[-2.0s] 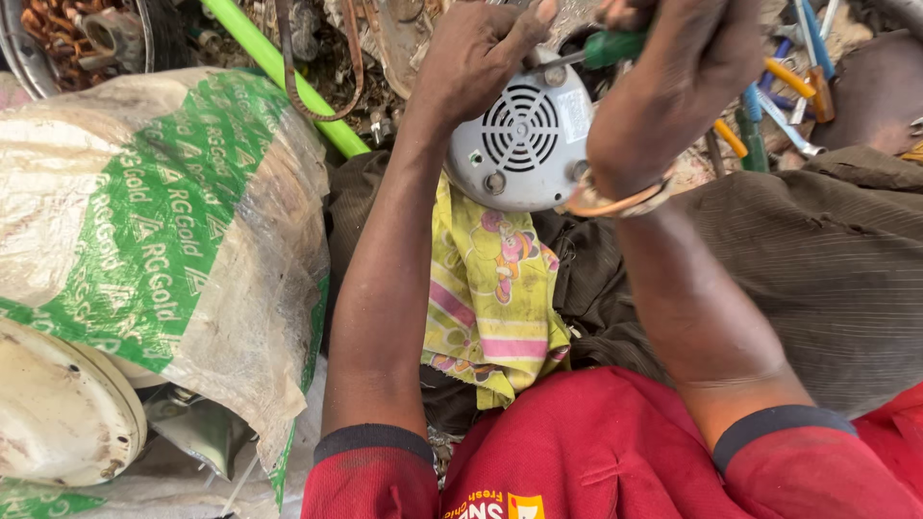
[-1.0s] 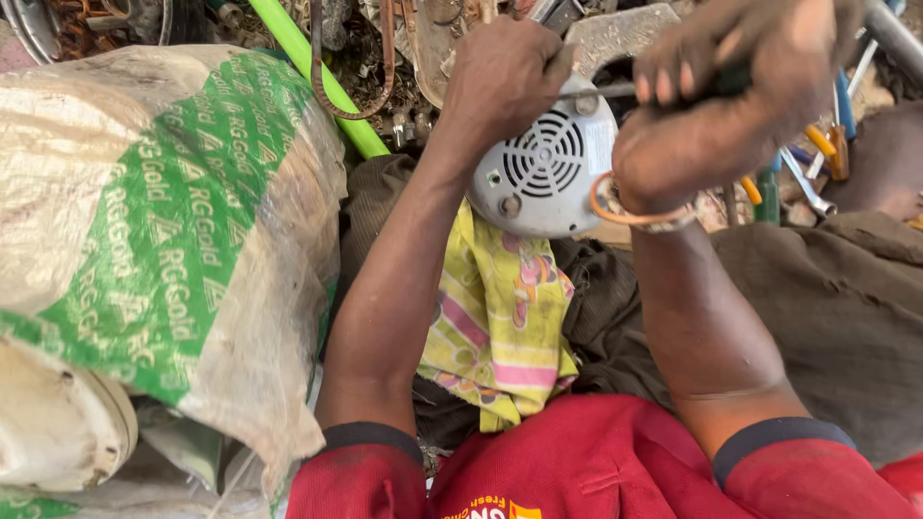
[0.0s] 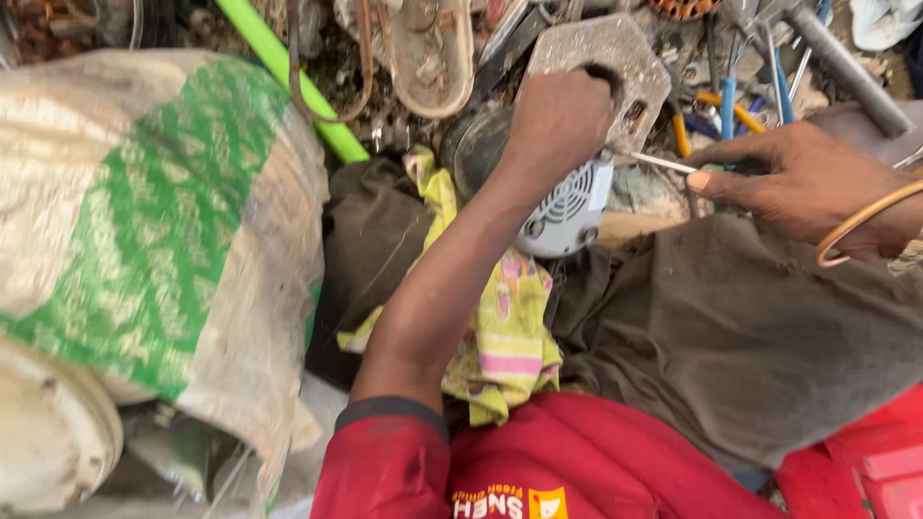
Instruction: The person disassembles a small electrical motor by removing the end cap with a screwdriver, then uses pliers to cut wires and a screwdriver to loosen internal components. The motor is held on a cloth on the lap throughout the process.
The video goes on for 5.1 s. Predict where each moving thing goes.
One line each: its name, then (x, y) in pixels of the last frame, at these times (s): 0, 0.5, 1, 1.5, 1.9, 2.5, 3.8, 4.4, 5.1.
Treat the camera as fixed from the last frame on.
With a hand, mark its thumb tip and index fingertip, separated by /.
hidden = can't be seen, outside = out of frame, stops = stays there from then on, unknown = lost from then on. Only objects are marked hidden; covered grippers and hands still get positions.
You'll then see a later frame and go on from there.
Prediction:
green-handled screwdriver: (707, 173) (682, 152) (682, 161) (691, 135) (704, 142) (729, 157) (711, 125) (712, 113) (726, 117)
gray vented motor end cap: (560, 193) (549, 178) (550, 185) (551, 171) (552, 175) (561, 171) (557, 167) (558, 160) (559, 158)
black motor housing with wires: (490, 156) (477, 140) (517, 185) (525, 180) (530, 184) (543, 180) (544, 177) (544, 171) (545, 169)
left hand: (605, 104)/(586, 116) (590, 99)/(574, 107) (539, 94)/(527, 99) (504, 72)/(515, 77) (507, 72)/(512, 75) (570, 115)/(565, 84) (531, 62)/(504, 9) (500, 55)/(484, 15) (502, 55)/(463, 4)
right hand: (698, 189)/(711, 166) (709, 196)/(676, 149) (692, 173)/(692, 140) (721, 163)/(709, 131) unknown

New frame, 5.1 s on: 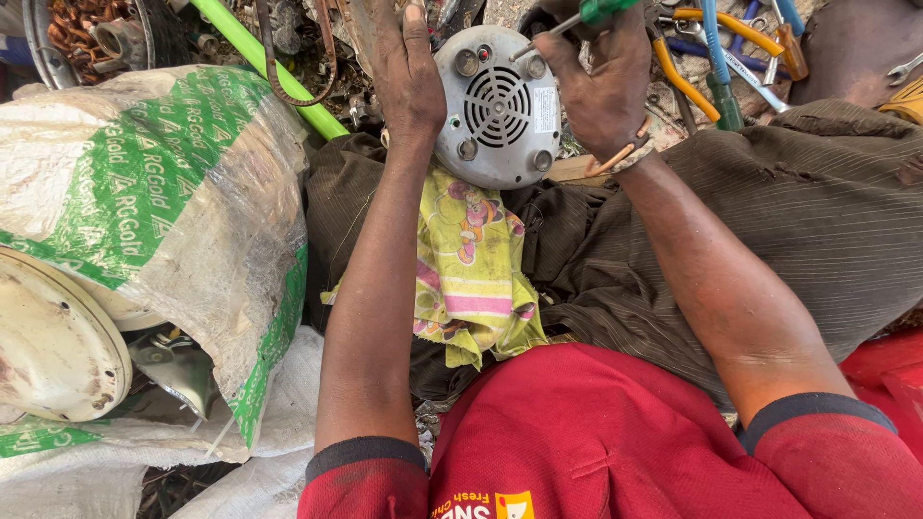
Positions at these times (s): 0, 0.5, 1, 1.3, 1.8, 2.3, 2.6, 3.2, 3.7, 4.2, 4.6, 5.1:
green-handled screwdriver: (587, 14) (586, 16) (572, 17) (592, 45) (558, 95) (534, 101) (516, 112) (517, 115) (528, 115) (508, 107) (506, 108) (519, 113)
gray vented motor end cap: (498, 108) (495, 108) (495, 107) (496, 114) (485, 119) (483, 115) (480, 119) (479, 121) (464, 119) (467, 119) (472, 118) (477, 132)
black motor housing with wires: (487, 121) (485, 121) (485, 119) (487, 125) (473, 131) (470, 127) (466, 131) (459, 133) (440, 132) (441, 133) (442, 135) (455, 144)
left hand: (411, 21)/outside (409, 22)/outside (410, 25)/outside (412, 25)/outside (473, 38)/(458, 28) (479, 47)/(462, 40) (479, 48)/(461, 43) (481, 48)/(457, 41) (471, 47)/(457, 31) (476, 50)/(466, 39) (476, 41)/(469, 29) (462, 34)/(442, 19)
right hand: (545, 29)/(569, 6) (556, 36)/(576, 10) outside (556, 42)/(580, 24) (536, 89)/(630, 25) (505, 104)/(578, 48) (495, 133)/(555, 75) (511, 126)/(559, 91) (542, 122)/(583, 113) (537, 128)/(513, 94) (548, 126)/(509, 97) (537, 117)/(563, 88)

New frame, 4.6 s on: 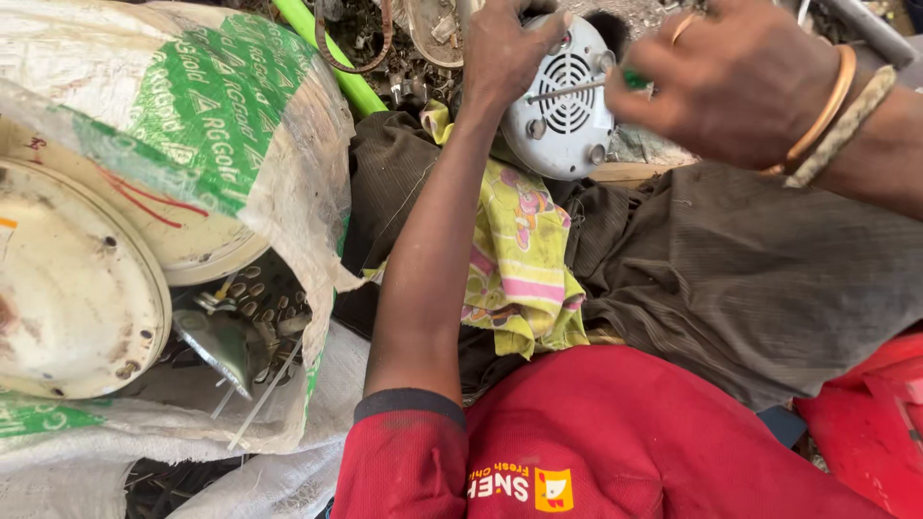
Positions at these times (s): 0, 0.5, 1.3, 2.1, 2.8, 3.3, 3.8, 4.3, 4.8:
green-handled screwdriver: (629, 79) (661, 96) (675, 105) (645, 100) (669, 79) (669, 79) (676, 86) (738, 53) (761, 119)
gray vented motor end cap: (561, 95) (573, 108) (594, 122) (587, 116) (601, 105) stops
black motor housing with wires: (526, 110) (547, 118) (555, 129) (569, 132) (592, 123) (598, 123) (605, 122) (607, 121) (624, 124)
left hand: (562, 21)/(550, 11) (558, 10)/outside (743, 203)/(723, 212) (562, 113)/(540, 51) (574, 109)/(546, 52) (574, 109)/(548, 53) (578, 110)/(547, 51) (568, 111)/(553, 64) (574, 97)/(522, 20)
right hand: (671, 101)/(636, 67) (673, 87)/(701, 61) (671, 76)/(705, 45) (642, 93)/(655, 61) (591, 87)/(629, 31) (599, 86)/(647, 14) (593, 87)/(637, 46) (667, 56)/(679, 48) (606, 114)/(649, 85)

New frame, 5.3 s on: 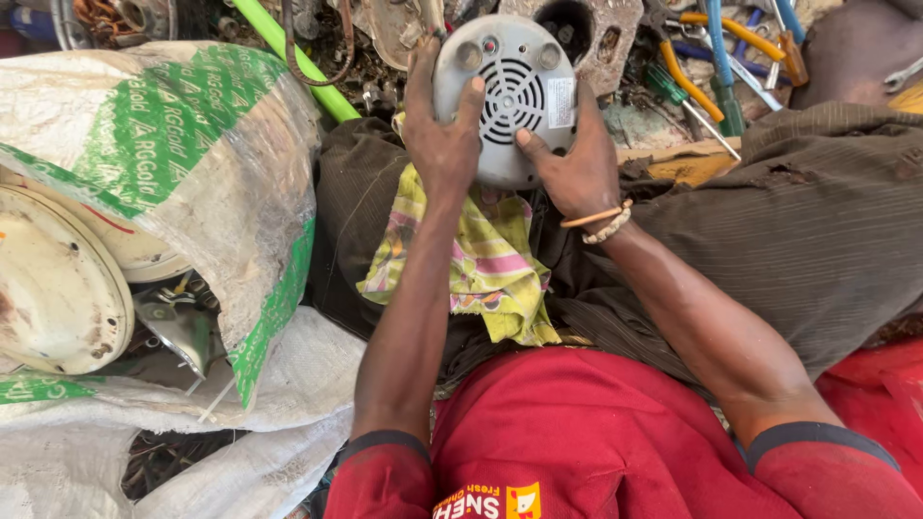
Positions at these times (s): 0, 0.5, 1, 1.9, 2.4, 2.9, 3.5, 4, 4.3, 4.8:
gray vented motor end cap: (505, 101) (508, 105) (525, 66) (515, 78) (493, 97) (496, 95) (492, 101) (520, 110) (574, 93) (608, 99)
black motor housing with wires: (503, 112) (491, 114) (480, 115) stops
left hand: (480, 87)/(430, 48) (465, 96)/(423, 51) (432, 50)/(438, 9) (475, 159)/(479, 135) (497, 161)/(498, 142) (493, 159)/(499, 150) (496, 164)/(496, 153) (537, 176)/(527, 157) (592, 185)/(581, 152) (597, 208)/(615, 160)
right hand: (522, 142)/(572, 83) (547, 112)/(586, 63) (566, 121)/(563, 55) (545, 125)/(561, 79) (554, 152)/(534, 95) (544, 155)/(526, 106) (542, 168)/(558, 84) (594, 90)/(554, 98) (597, 111)/(561, 114) (652, 99)/(599, 89)

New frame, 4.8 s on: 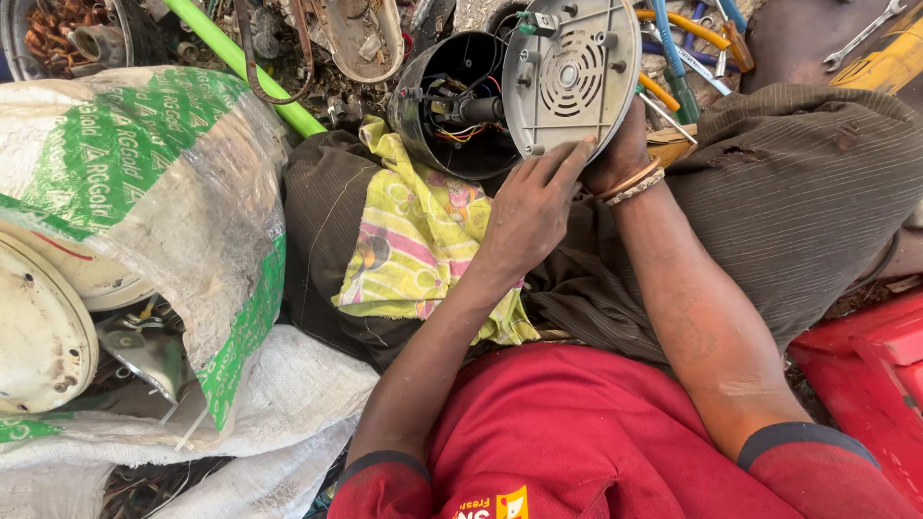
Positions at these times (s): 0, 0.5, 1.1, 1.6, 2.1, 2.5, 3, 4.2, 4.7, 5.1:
gray vented motor end cap: (570, 75) (570, 84) (419, 59) (403, 80) (421, 97) (425, 92) (449, 86) (567, 144) (570, 132) (570, 134)
left hand: (571, 188)/(584, 138) (548, 184)/(557, 154) (373, 144)/(351, 114) (357, 157)/(340, 133) (370, 162)/(352, 138) (369, 161)/(351, 129) (376, 151)/(362, 112) (527, 170)/(507, 138) (505, 139)/(491, 107) (501, 163)/(503, 96)
right hand: (618, 77)/(566, 71) (617, 79)/(575, 70) (623, 69)/(619, 52) (537, 85)/(530, 47) (476, 123)/(477, 85) (511, 79)/(499, 60) (541, 79)/(528, 56) (566, 91)/(532, 98) (599, 68)/(561, 74) (599, 73)/(560, 78)

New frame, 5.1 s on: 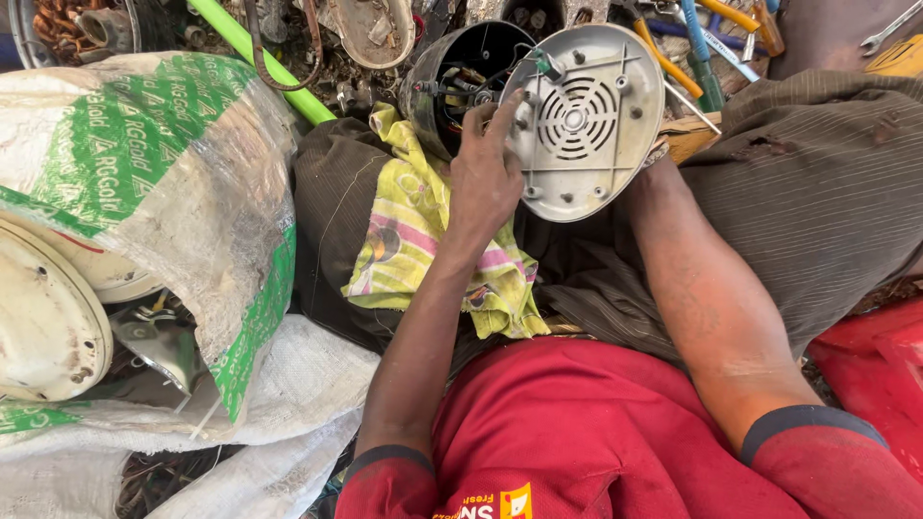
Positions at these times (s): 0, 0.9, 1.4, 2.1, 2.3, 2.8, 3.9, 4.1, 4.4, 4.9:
gray vented motor end cap: (577, 121) (535, 112) (543, 109) (551, 112) (548, 116) (543, 126) (573, 124) (573, 117) (570, 127) (618, 65)
black motor housing with wires: (464, 84) (464, 84) (464, 84) (464, 84) (464, 84) (464, 84) (464, 84) (460, 81) (464, 105) (404, 93)
left hand: (505, 152)/(506, 82) (472, 143)/(476, 90) (502, 149)/(485, 93) (494, 88)/(496, 64) (498, 104)/(488, 89) (485, 111)/(479, 99) (531, 115)/(504, 112) (532, 109)/(502, 120) (508, 82)/(484, 121) (395, 73)/(390, 112)
right hand: (609, 56)/(568, 61) (625, 27)/(569, 38) (608, 44)/(575, 52) (568, 71)/(580, 34) (548, 92)/(580, 32) (548, 95)/(567, 36) (566, 101)/(595, 40) (568, 97)/(602, 32) (566, 100)/(598, 36) (637, 33)/outside

